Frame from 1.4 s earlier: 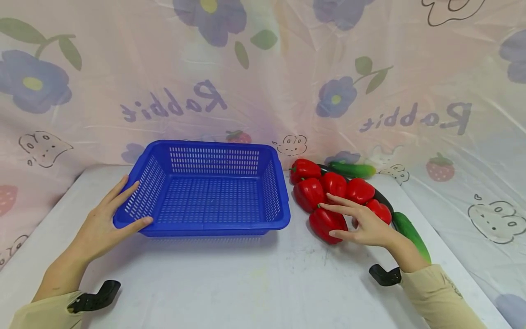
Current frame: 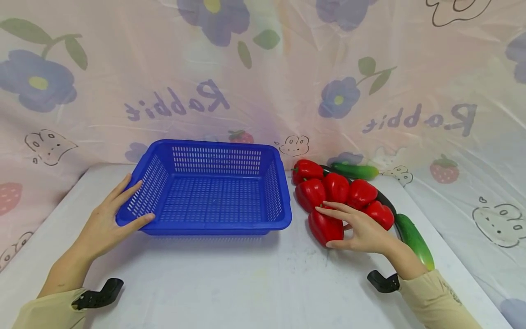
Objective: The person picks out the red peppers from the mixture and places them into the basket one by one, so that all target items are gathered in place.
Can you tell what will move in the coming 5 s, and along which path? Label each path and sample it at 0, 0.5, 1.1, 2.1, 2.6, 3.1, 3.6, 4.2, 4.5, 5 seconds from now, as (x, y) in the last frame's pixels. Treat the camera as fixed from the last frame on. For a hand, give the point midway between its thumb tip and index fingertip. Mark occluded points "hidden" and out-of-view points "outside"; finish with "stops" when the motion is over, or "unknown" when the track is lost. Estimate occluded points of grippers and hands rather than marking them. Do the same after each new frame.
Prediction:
red bell pepper: (325, 226) (324, 224) (323, 214) (313, 197) (308, 188) (298, 181) (286, 171) (273, 168) (263, 167) (251, 166)
right hand: (326, 229) (324, 228) (324, 220) (316, 202) (311, 193) (301, 185) (288, 174) (273, 170) (263, 170) (251, 169)

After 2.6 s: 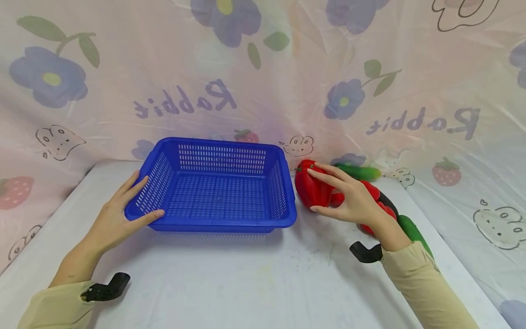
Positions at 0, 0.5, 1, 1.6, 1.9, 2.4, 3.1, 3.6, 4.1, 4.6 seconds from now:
red bell pepper: (313, 187) (304, 180) (293, 170) (279, 167) (270, 166) (259, 165) (244, 160) (230, 158) (221, 157) (216, 156)
right hand: (316, 192) (305, 184) (293, 173) (278, 169) (269, 169) (257, 168) (242, 164) (227, 162) (216, 161) (210, 159)

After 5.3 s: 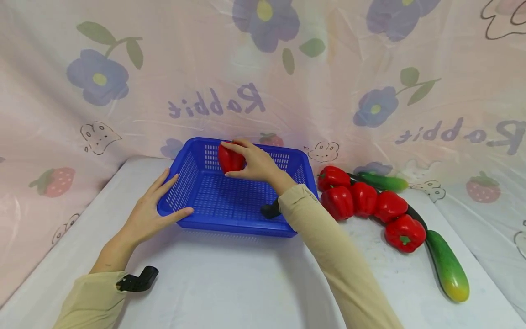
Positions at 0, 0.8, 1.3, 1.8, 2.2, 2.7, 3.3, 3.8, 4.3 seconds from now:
red bell pepper: (231, 158) (216, 162) (210, 165) (210, 171) stops
right hand: (225, 159) (210, 161) (204, 165) (204, 171) (207, 173) (207, 171) (210, 165) unknown

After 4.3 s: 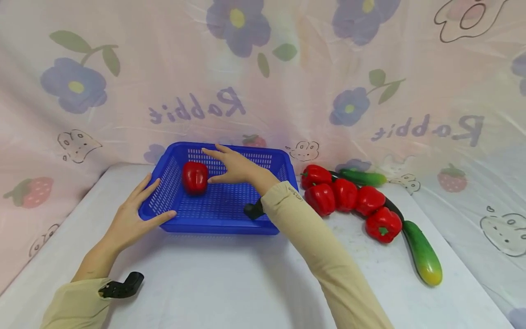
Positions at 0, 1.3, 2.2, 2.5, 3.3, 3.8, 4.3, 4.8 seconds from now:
right hand: (206, 166) (228, 164) (252, 165) (263, 165) (284, 170) (295, 173) (304, 176) (307, 183)

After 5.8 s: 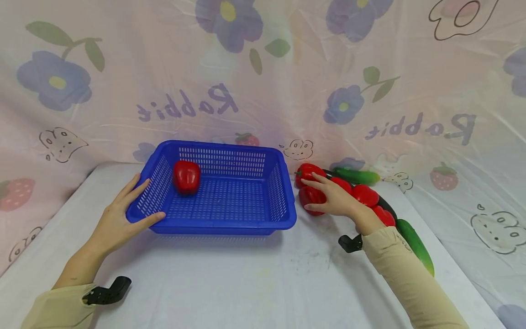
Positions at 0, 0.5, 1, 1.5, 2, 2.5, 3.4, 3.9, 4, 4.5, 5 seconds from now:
red bell pepper: (313, 200) (313, 200) (314, 199) (314, 199) (313, 195) (315, 188) (318, 182) (313, 178) (311, 176) (306, 170) (299, 163)
right hand: (308, 194) (313, 200) (315, 201) (314, 201) (312, 200) (313, 192) (314, 184) (311, 179) (310, 178) (304, 172) (298, 165)

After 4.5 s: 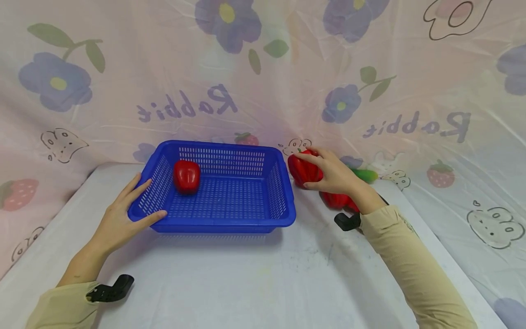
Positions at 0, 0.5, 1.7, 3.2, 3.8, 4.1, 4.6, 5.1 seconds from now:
red bell pepper: (304, 168) (298, 161) (273, 151) (242, 157) (236, 163) (232, 167) (226, 171) (223, 174)
right hand: (303, 171) (297, 164) (272, 153) (239, 158) (233, 164) (229, 168) (222, 172) (219, 175)

